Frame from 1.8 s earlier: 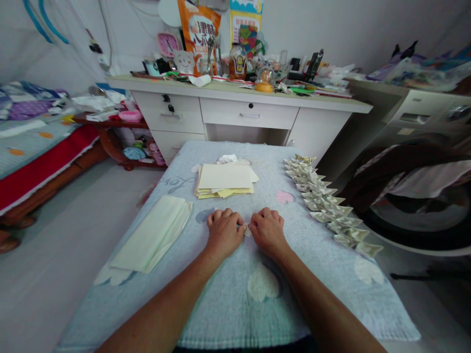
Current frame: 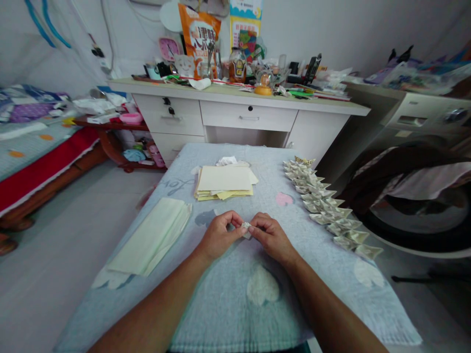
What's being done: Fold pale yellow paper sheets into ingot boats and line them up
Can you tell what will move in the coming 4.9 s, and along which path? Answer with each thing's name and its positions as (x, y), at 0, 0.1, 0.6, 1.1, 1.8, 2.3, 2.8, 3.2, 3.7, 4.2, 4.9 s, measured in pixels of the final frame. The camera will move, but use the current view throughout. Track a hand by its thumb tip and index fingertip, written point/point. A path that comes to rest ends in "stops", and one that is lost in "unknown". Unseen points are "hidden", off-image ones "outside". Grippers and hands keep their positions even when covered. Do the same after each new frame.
right hand: (248, 226)/(250, 237) (248, 226)/(250, 236) (246, 229)/(249, 235) (243, 234)/(248, 234) (243, 231)/(250, 236) (248, 228)/(249, 232) (248, 225)/(251, 233) (248, 226)/(249, 229) (247, 225)/(251, 234) (241, 231)/(247, 231) (243, 234)/(247, 236)

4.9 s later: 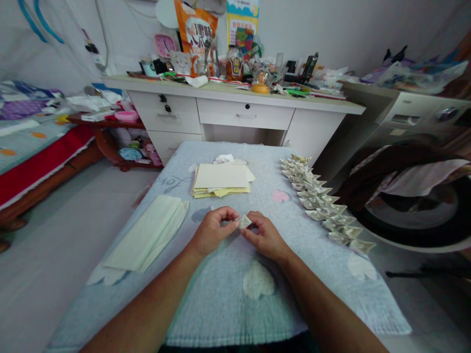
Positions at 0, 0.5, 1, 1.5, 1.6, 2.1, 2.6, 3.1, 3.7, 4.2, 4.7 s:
pale yellow folded paper boat: (244, 222) (244, 220) (242, 226) (242, 234) (241, 234) (241, 235) (242, 232) stops
left hand: (240, 222)/(238, 222) (241, 223)/(241, 215) (237, 226)/(241, 229) (238, 236)/(238, 236) (238, 236)/(237, 237) (240, 237)/(238, 237) (238, 235)/(238, 237) (240, 233)/(237, 236) (239, 231)/(235, 235) (237, 231)/(235, 224) (240, 232)/(240, 230)
right hand: (239, 230)/(243, 233) (245, 224)/(245, 224) (251, 227)/(245, 226) (248, 233)/(242, 233) (247, 236)/(242, 235) (244, 235)/(242, 236) stops

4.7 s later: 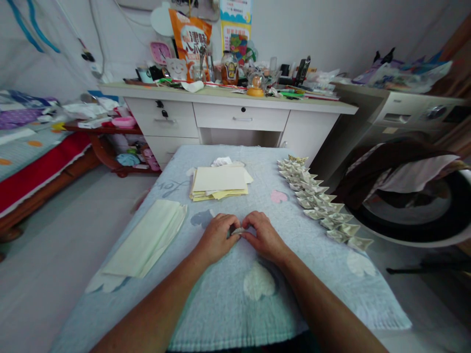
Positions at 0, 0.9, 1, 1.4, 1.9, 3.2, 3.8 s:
left hand: (239, 234)/(239, 232) (242, 231)/(241, 220) (242, 229)/(241, 221) (243, 231)/(244, 221) (245, 238)/(247, 229) (245, 235)/(243, 231) (241, 229)/(242, 222)

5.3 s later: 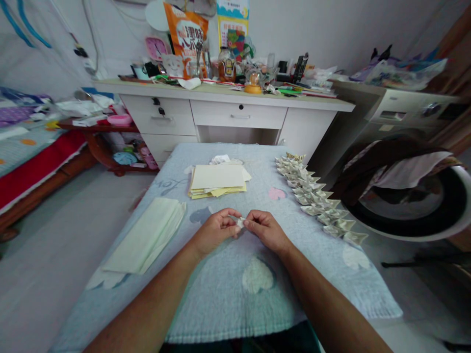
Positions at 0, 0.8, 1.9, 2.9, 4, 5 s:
left hand: (243, 229)/(242, 220) (242, 230)/(240, 219) (239, 223)/(234, 226) (240, 223)/(234, 230) (239, 224)/(237, 227) (240, 224)/(239, 223)

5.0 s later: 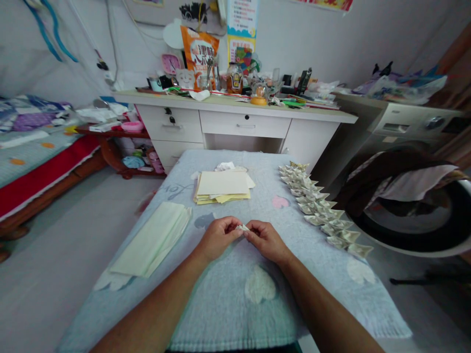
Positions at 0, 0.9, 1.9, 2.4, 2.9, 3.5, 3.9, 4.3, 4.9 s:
left hand: (244, 231)/(243, 230) (242, 229)/(242, 229) (243, 238)/(245, 229) (241, 231)/(244, 235) (232, 228)/(234, 232) (236, 223)/(236, 227) (236, 221)/(236, 225) (245, 231)/(241, 223) (245, 233)/(243, 225)
right hand: (242, 233)/(246, 238) (242, 231)/(244, 235) (248, 228)/(246, 231) (248, 229)/(246, 231) (255, 227)/(254, 229) (247, 238)/(249, 223) (247, 230)/(246, 226) (248, 228)/(248, 232) (247, 230)/(250, 238)

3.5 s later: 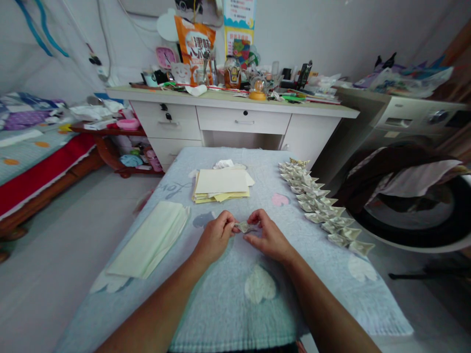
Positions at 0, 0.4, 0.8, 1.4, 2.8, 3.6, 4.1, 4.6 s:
left hand: (236, 223)/(235, 227) (235, 220)/(235, 224) (244, 231)/(240, 223) (244, 232)/(242, 225) (239, 223)/(236, 229) (245, 231)/(243, 234) (243, 224)/(239, 224) (245, 232)/(243, 224)
right hand: (246, 238)/(249, 222) (246, 230)/(245, 225) (247, 227)/(247, 232) (246, 230)/(250, 237) (252, 223)/(253, 228) (249, 224)/(252, 233) (243, 230)/(248, 232) (245, 228)/(249, 229)

